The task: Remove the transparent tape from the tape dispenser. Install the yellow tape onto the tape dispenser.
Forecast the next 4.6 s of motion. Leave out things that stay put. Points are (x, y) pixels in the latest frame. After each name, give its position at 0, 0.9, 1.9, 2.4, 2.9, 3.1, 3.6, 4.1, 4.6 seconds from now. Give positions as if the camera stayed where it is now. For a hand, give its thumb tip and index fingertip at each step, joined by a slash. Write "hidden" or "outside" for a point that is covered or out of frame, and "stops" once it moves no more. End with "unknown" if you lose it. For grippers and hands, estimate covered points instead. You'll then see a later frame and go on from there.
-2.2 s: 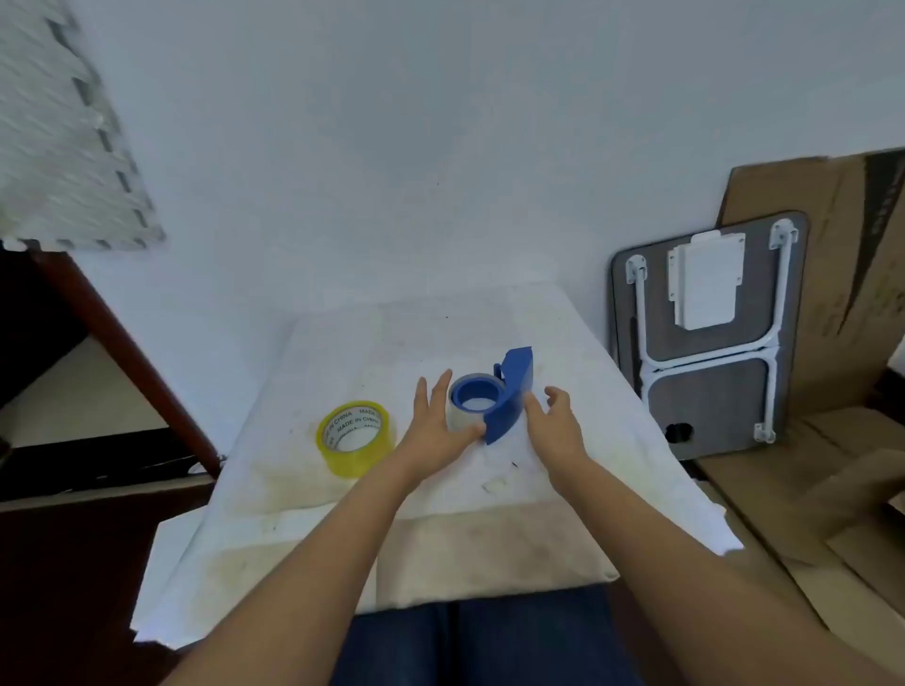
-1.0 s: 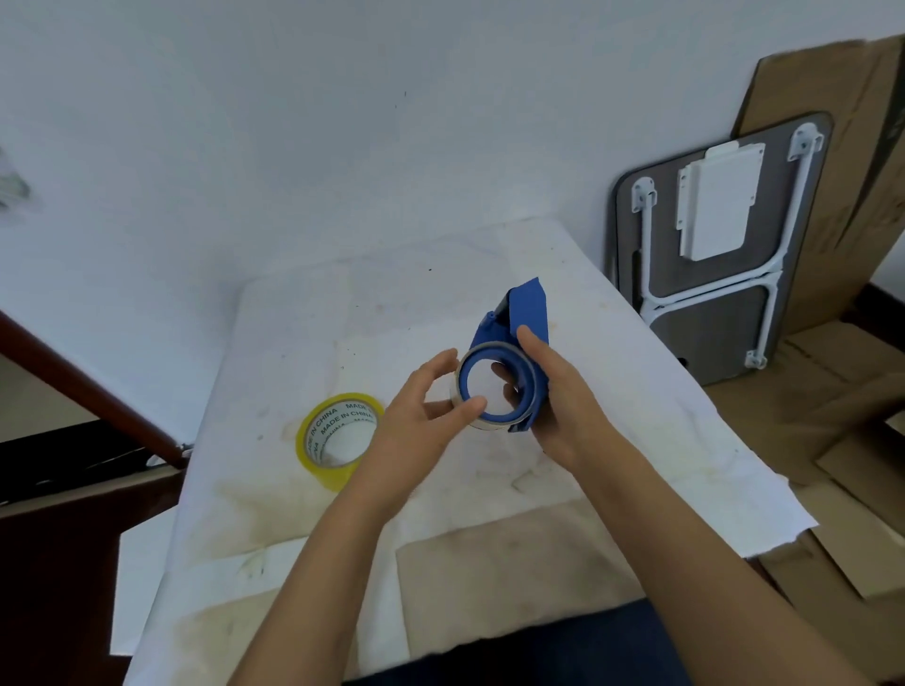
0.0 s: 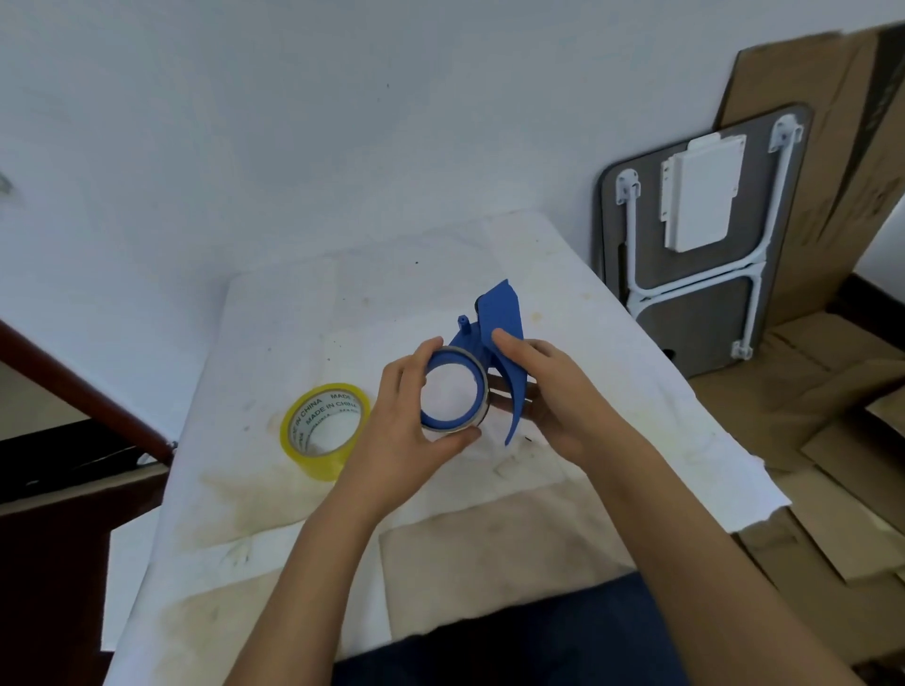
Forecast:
blue tape dispenser: (489, 356) (495, 352) (487, 375) (510, 367) (492, 363) (491, 362) (487, 359) (478, 369) (468, 374)
transparent tape roll: (451, 389) (352, 327) (342, 355) stops
yellow tape roll: (327, 430) (327, 430) (340, 424) (400, 393) (414, 402) (417, 395) (438, 392) (441, 405) (443, 434)
left hand: (476, 429)/(437, 338) (388, 349)/(333, 309) (373, 445)/(318, 361) (419, 456)/(364, 337) (430, 462)/(383, 340) (432, 458)/(384, 339) (461, 447)/(408, 331) (458, 432)/(408, 333) (427, 410)/(445, 421)
right hand: (492, 337)/(491, 348) (495, 326)/(522, 331) (495, 347)/(492, 351) (510, 346)/(531, 353) (484, 352)/(517, 342) (487, 352)/(513, 340) (488, 349)/(509, 338) (478, 361)/(486, 346) (485, 364)/(452, 351)

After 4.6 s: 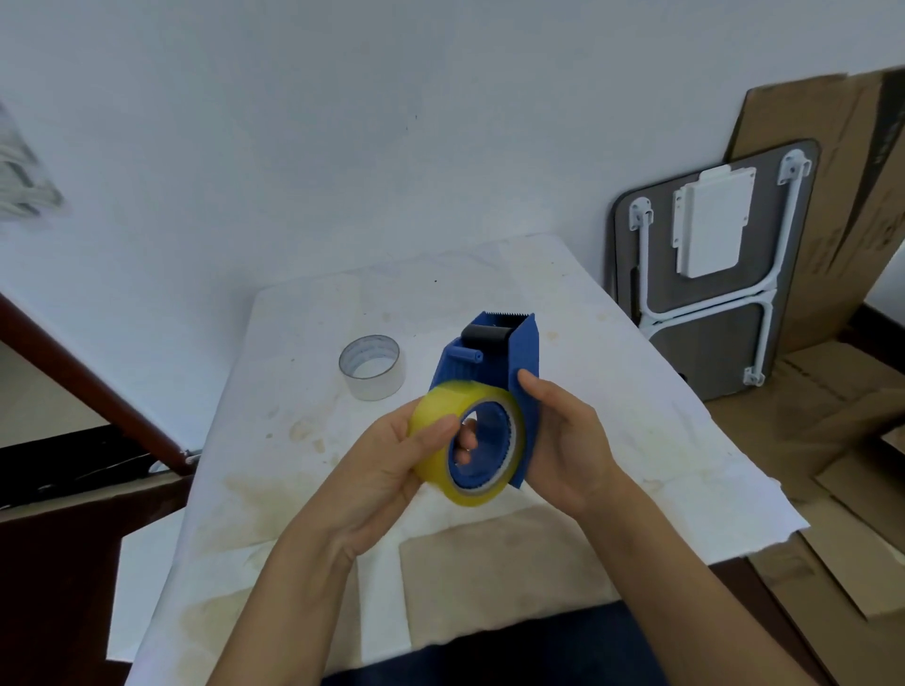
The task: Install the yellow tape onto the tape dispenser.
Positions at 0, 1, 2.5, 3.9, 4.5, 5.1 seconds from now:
blue tape dispenser: (493, 385) (471, 383) (466, 391) (469, 405) (479, 410) (472, 416)
yellow tape roll: (467, 443) (462, 445) (461, 449) (471, 460) (481, 469) (471, 475)
left hand: (454, 418)/(470, 430) (476, 432)/(478, 402) (464, 423)/(446, 386) (486, 489)/(452, 355) (497, 492)/(460, 364) (485, 511)/(454, 374)
right hand: (510, 376)/(476, 363) (500, 358)/(501, 344) (485, 374)/(485, 382) (485, 350)/(489, 357) (509, 356)/(508, 357) (480, 354)/(485, 347)

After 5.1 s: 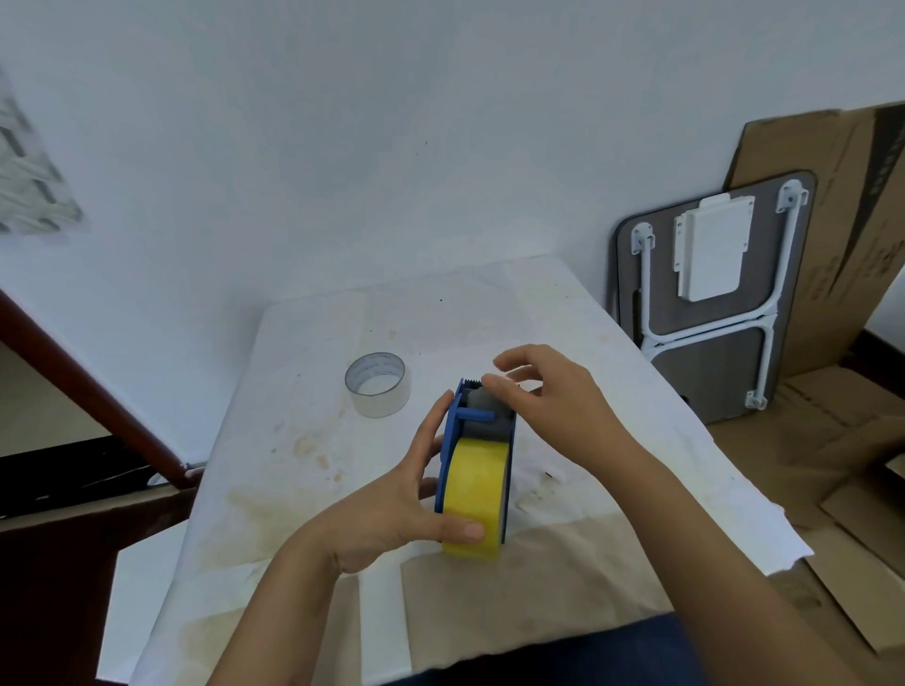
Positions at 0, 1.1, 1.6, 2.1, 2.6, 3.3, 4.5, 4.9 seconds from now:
left hand: (490, 532)/(460, 393) (496, 464)/(509, 473) (492, 466)/(504, 482) (494, 460)/(503, 477) (492, 460)/(500, 474) (480, 461)/(492, 476) (489, 490)/(503, 476) (487, 507)/(503, 470)
right hand: (486, 374)/(491, 367) (491, 358)/(497, 368) (498, 354)/(500, 364) (519, 356)/(510, 375) (529, 363)/(500, 376) (498, 364)/(501, 367) (512, 328)/(508, 354) (517, 324)/(513, 353)

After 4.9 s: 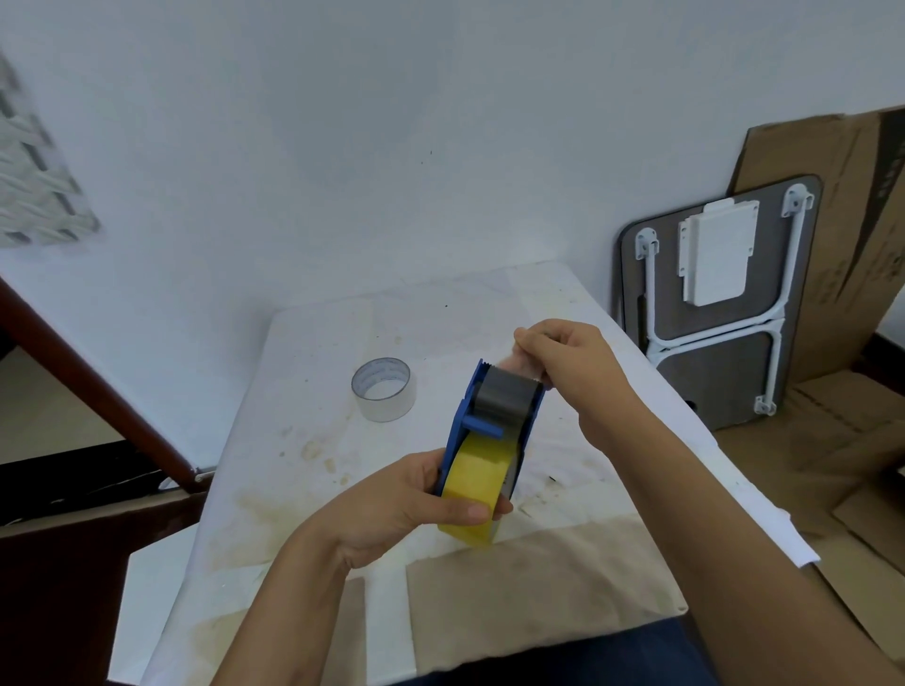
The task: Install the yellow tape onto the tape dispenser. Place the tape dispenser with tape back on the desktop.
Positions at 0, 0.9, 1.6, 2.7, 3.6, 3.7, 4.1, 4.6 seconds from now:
blue tape dispenser: (491, 429) (486, 409) (483, 409) (461, 380) (496, 338) (490, 342) (473, 353) (476, 356)
yellow tape roll: (478, 488) (463, 470) (454, 468) (427, 414) (561, 342) (553, 340) (521, 337) hidden
left hand: (490, 509)/(506, 473) (476, 461)/(490, 450) (465, 449)/(475, 452) (394, 356)/(405, 353) (471, 350)/(466, 323) (465, 356)/(461, 330) (456, 374)/(450, 353) (446, 385)/(447, 362)
right hand: (519, 329)/(515, 358) (507, 366)/(493, 360) (510, 366)/(484, 371) (489, 378)/(468, 371) (501, 348)/(497, 314) (495, 353)/(488, 321) (486, 364)/(475, 331) (485, 359)/(491, 340)

